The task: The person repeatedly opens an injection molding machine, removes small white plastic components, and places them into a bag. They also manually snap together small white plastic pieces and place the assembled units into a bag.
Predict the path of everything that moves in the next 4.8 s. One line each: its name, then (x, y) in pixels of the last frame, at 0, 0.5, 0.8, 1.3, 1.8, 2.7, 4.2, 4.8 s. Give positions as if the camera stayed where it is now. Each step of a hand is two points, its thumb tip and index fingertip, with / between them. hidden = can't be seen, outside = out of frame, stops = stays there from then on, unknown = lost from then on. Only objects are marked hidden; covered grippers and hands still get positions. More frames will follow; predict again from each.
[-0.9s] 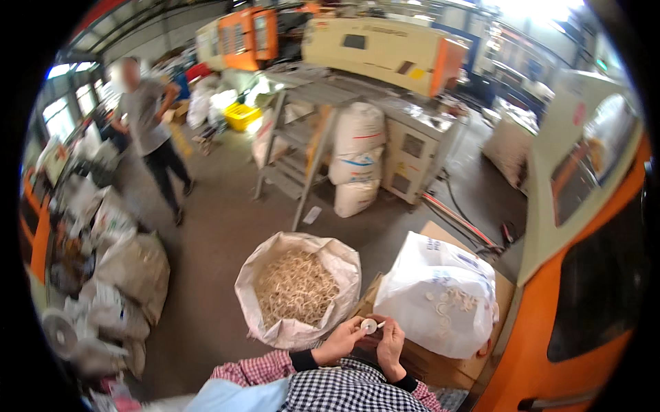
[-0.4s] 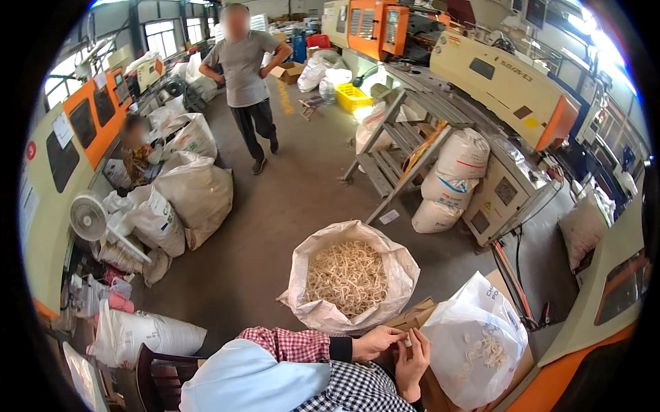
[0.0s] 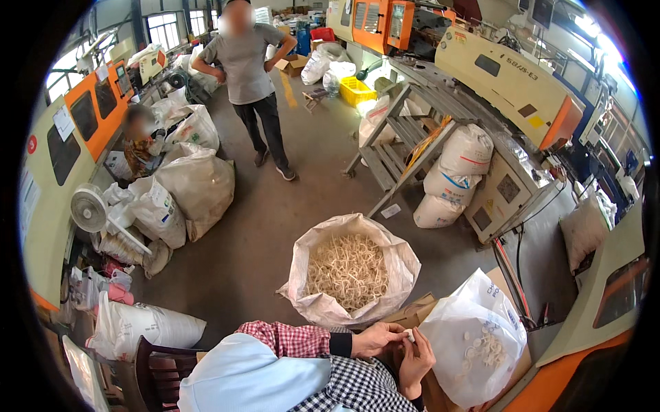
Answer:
small round white plastic piece: (409, 335) (401, 341) (373, 322) (328, 302) hidden hidden hidden hidden
left hand: (405, 332)/(409, 336) (399, 335)/(402, 341) (370, 314)/(378, 317) (325, 286)/(336, 296) (324, 286)/(319, 278) outside outside outside
right hand: (409, 340)/(416, 331) (405, 344)/(409, 340) (424, 348)/(421, 344) (414, 360)/(411, 354) (419, 366)/(412, 361) outside outside outside

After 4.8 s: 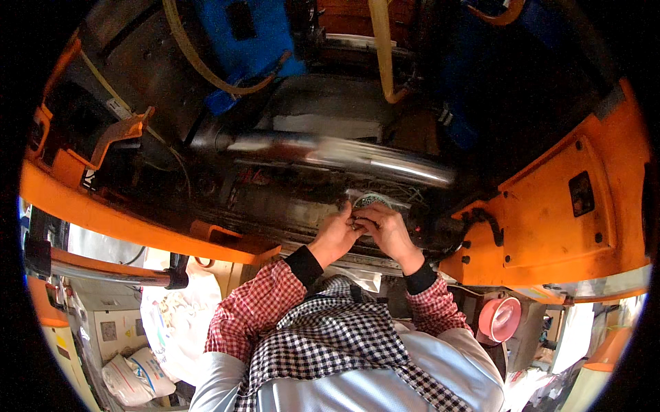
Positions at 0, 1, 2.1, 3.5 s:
left hand: (348, 203)/(359, 210) (305, 202)/(317, 199) (288, 226)/(297, 224) (283, 208)/(297, 218)
right hand: (363, 222)/(361, 214) (327, 76)/(329, 74) (318, 32)/(323, 34) (323, 59)/(325, 61)

